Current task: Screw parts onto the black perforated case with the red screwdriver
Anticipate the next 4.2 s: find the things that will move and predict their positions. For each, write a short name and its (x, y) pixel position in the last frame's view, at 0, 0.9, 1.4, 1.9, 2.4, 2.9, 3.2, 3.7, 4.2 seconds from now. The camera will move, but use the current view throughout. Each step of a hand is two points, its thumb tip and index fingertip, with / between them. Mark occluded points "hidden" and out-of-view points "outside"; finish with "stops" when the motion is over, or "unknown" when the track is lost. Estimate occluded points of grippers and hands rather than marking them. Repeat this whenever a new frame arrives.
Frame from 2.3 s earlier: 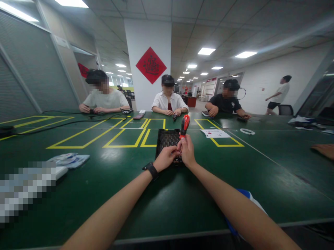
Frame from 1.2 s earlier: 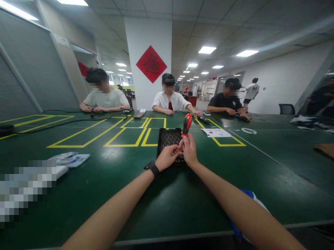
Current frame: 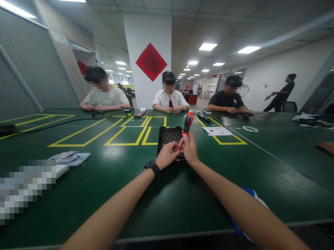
red and black screwdriver: (187, 126) (187, 126) (187, 126) (188, 126) (188, 125) (188, 127) (188, 126) (157, 105) (150, 137)
left hand: (182, 151)/(181, 151) (183, 152)/(181, 151) (183, 152)/(181, 151) (183, 152)/(181, 151) (183, 151)/(181, 151) (182, 152)/(181, 152) (183, 152)/(181, 152) (163, 133)/(167, 133) (149, 144)/(149, 147)
right hand: (186, 136)/(182, 133) (186, 136)/(182, 134) (186, 136)/(182, 134) (186, 136)/(182, 133) (186, 136)/(182, 133) (185, 136)/(182, 133) (185, 136)/(182, 133) (196, 129)/(190, 128) (192, 125)/(189, 126)

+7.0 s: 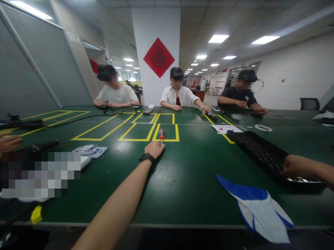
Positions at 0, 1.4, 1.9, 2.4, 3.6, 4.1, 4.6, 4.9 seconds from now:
black perforated case: hidden (270, 157) (270, 157) (270, 157) (270, 157) (268, 157) (224, 145) (184, 146)
small metal part: (295, 180) (295, 180) (293, 179) (294, 179) (288, 162) (186, 149) stops

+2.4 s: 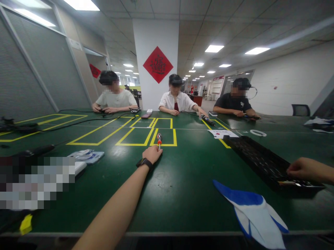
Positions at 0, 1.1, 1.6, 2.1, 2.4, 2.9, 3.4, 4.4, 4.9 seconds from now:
red and black screwdriver: (160, 140) (160, 141) (160, 140) (158, 140) (158, 139) (184, 126) (199, 145) stops
black perforated case: (264, 162) (264, 162) (263, 162) (221, 150) (181, 151) stops
small metal part: (286, 183) (279, 166) (183, 153) (183, 153) (183, 153) (183, 153) (183, 153) (174, 148) (173, 161)
left hand: (162, 149)/(158, 153) (163, 149)/(159, 153) (163, 146)/(158, 151) (161, 146)/(159, 151) (158, 146)/(158, 152) (177, 142)/(176, 147) (168, 148)/(165, 137) (164, 147)/(165, 139) (166, 145)/(167, 138)
right hand: (288, 173)/(289, 177) (275, 161)/(280, 170) (277, 156)/(280, 159) (233, 146)/(236, 152) (196, 146)/(196, 150) (178, 132)/(176, 133) (197, 146)/(201, 149) (176, 149)/(176, 150) (178, 161)/(176, 161)

